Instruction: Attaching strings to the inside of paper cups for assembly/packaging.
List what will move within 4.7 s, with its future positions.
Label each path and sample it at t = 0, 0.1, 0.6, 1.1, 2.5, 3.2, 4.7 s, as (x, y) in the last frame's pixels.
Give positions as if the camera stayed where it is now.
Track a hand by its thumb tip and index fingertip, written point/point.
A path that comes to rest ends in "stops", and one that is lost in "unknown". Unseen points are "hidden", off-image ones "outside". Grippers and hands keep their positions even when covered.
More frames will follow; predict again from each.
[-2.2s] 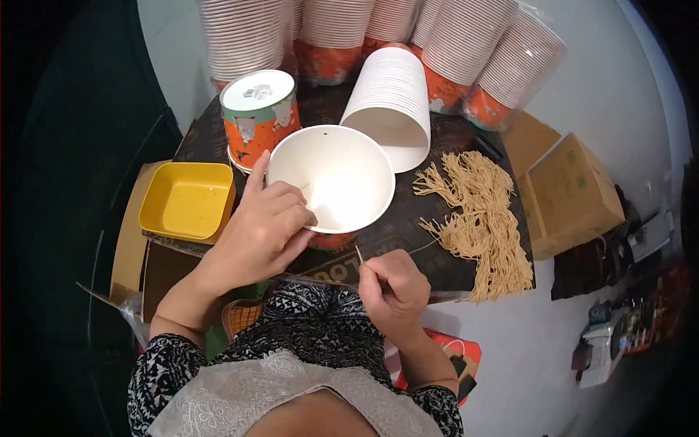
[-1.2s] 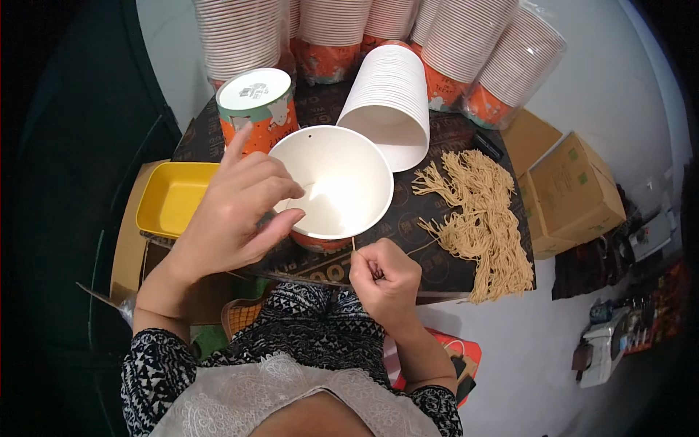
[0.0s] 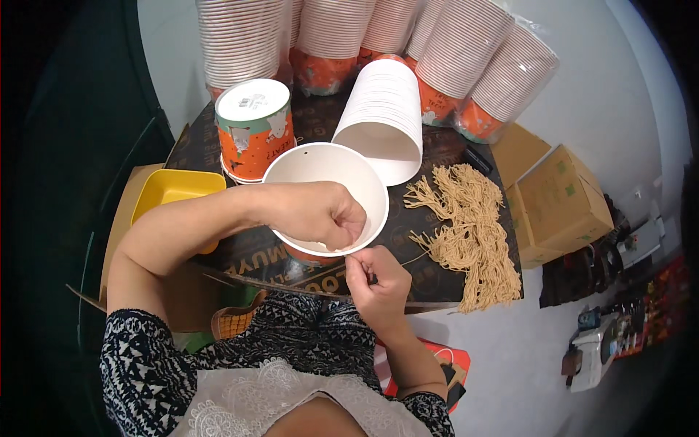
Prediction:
tan string: (360, 258) (361, 258) (361, 257) (372, 262) (359, 226) (370, 218) (365, 229)
left hand: (340, 248)/(336, 249) (339, 239)/(336, 240) (340, 251)/(343, 251) (338, 248)/(337, 246) (350, 223)/(375, 210) (356, 249)/(356, 249) (346, 238)/(346, 233)
right hand: (349, 259)/(354, 260) (349, 258)/(353, 260) (350, 256)/(352, 261) (350, 259)/(351, 260) (358, 236)/(357, 227) (389, 211)/(375, 201) (375, 232)/(368, 207)

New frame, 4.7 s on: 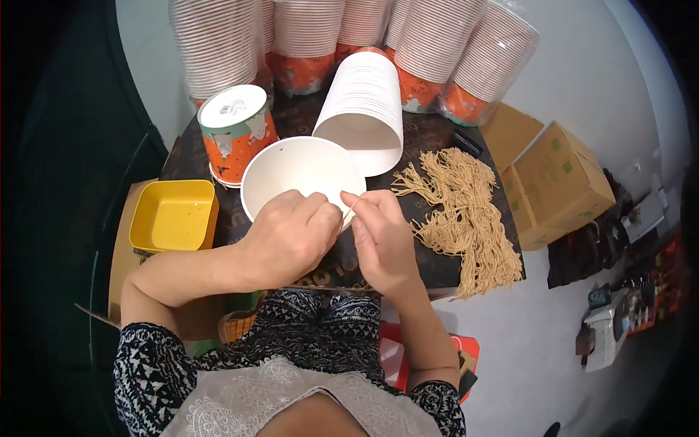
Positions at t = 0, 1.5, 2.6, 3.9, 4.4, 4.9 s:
orange paper cup: (304, 189) (329, 191) (325, 190) (339, 214) (318, 183) (318, 183)
tan string: (347, 219) (362, 232) (360, 232) (417, 183) (373, 181) (374, 185)
left hand: (329, 229)/(327, 224) (340, 250)/(347, 240) (339, 247)/(350, 241) (287, 257)/(298, 251) (359, 275)/(373, 242) (351, 285)/(342, 285)
right hand: (359, 221)/(348, 197) (365, 235)/(365, 230) (370, 241)/(364, 235) (461, 194)/(450, 195) (461, 224)/(439, 223) (398, 246)/(396, 227)

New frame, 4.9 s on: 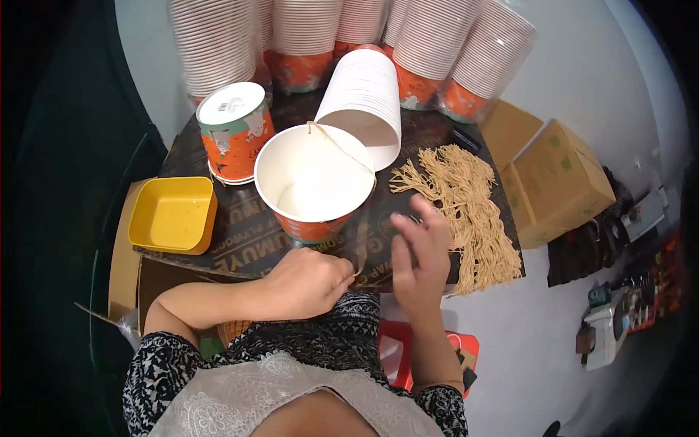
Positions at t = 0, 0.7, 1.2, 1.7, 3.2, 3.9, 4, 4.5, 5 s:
tan string: (371, 180) (373, 179) (374, 175) (368, 169) (354, 169) (346, 181) (346, 181) (350, 181) (339, 185)
left hand: (349, 281)/(339, 281) (308, 254)/(301, 254) (288, 243)/(284, 243) (291, 216)/(289, 212) (356, 221)/(353, 221) (356, 226)/(353, 224) (357, 226)/(354, 224) (350, 228)/(347, 221) (346, 219)/(344, 209)
right hand: (395, 241)/(393, 222) (345, 261)/(348, 260) (337, 245)/(342, 257) (334, 235)/(339, 244) (393, 202)/(374, 175) (367, 220)/(366, 203) (364, 220)/(365, 207) (363, 222)/(365, 216) (360, 218)/(357, 209)

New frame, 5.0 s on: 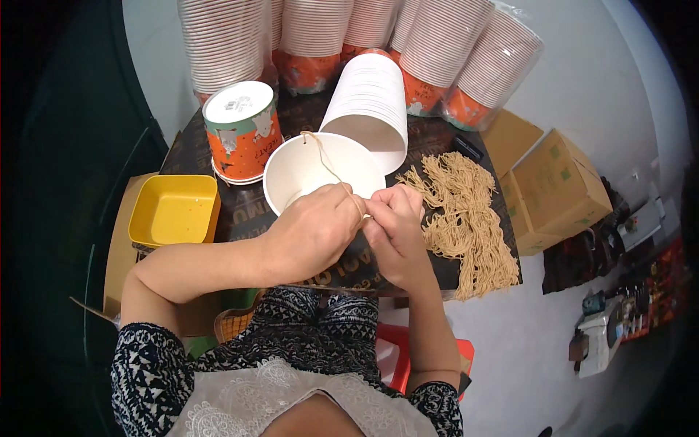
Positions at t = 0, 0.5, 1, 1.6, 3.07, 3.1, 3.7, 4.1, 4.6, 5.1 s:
orange paper cup: (322, 180) (325, 180) (325, 180) (325, 180) (315, 185) (315, 185) (322, 195) (325, 200) (164, 109) (144, 98)
tan string: (347, 190) (345, 182) (343, 184) (345, 207) (336, 188) (336, 188) (371, 200) (374, 204) hidden hidden
left hand: (354, 225)/(352, 215) (350, 212)/(343, 209) (348, 191)/(335, 193) (345, 210)/(342, 199) (333, 241)/(327, 234) (332, 240)/(327, 234) (302, 241)/(293, 234) (270, 186)/(256, 192) (130, 72)/(123, 85) (183, 74)/(181, 70)
right hand: (366, 223)/(364, 214) (366, 234)/(371, 233) (362, 242)/(363, 238) (349, 233)/(350, 226) (349, 236)/(345, 240) (349, 236)/(345, 240) (371, 227)/(372, 234) (358, 252)/(356, 251) (377, 251)/(371, 238) (256, 140)/(252, 118)

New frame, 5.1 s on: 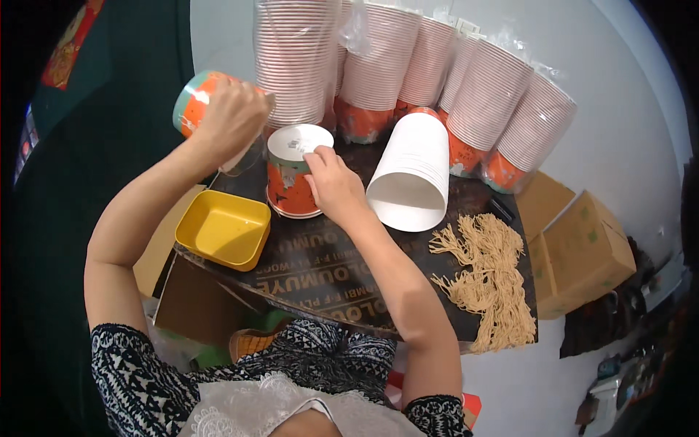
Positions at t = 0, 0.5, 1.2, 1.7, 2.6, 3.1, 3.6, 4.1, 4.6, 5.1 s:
orange paper cup: (214, 116) (268, 125) (319, 141) (307, 148) (313, 167) stops
orange paper cup: hidden hidden hidden hidden (405, 199) (409, 205) (422, 240) (421, 267) (411, 264) (390, 262)
yellow plastic tray: (223, 229) (223, 229) (223, 229) (223, 229) (223, 229) (223, 229) (222, 229) (217, 219) (214, 204) (222, 209)
short stack of orange paper cups: (297, 170) (313, 197) (341, 221) (341, 221) hidden hidden hidden hidden hidden hidden
left hand: (254, 105)/(253, 100) (315, 138)/(309, 132) (339, 189)/(332, 182) (332, 212)/(329, 202) (363, 204)/(355, 200) (328, 243)/(316, 232) (210, 265)/(206, 253) (231, 249)/(223, 246) (247, 203)/(238, 205) (325, 271)/(332, 228)
right hand: (311, 179)/(311, 159) (324, 199)/(327, 186) (387, 235)/(389, 227) (371, 233)/(370, 220) (440, 209)/(446, 213) (446, 220)/(449, 222) (461, 263)/(463, 237) (460, 283)/(452, 269) (453, 277)/(442, 271) (441, 266)/(427, 262)

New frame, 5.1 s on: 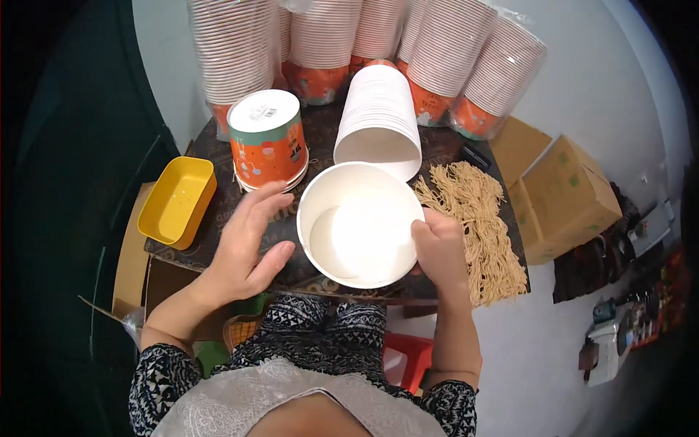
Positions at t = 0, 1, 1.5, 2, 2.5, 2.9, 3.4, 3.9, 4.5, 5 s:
orange paper cup: (359, 225) (333, 245) (342, 232) (330, 220) (339, 217) (345, 218) (351, 219) (331, 206) stops
left hand: (287, 247)/(285, 199) (330, 301)/(339, 209) (341, 284)/(339, 222) (330, 272)/(332, 262) (323, 271)/(319, 261) (324, 273)/(319, 263) (314, 271)/(311, 264) (166, 185)/(164, 187) (164, 185)/(169, 173) (214, 209)/(220, 202)
right hand: (414, 222)/(399, 220) (391, 209)/(384, 196) (357, 268)/(357, 254) (342, 274)/(345, 267) (328, 279)/(335, 276) (325, 281)/(334, 277) (330, 280)/(331, 275) (318, 260)/(321, 251) (439, 231)/(439, 233) (423, 231)/(423, 231)

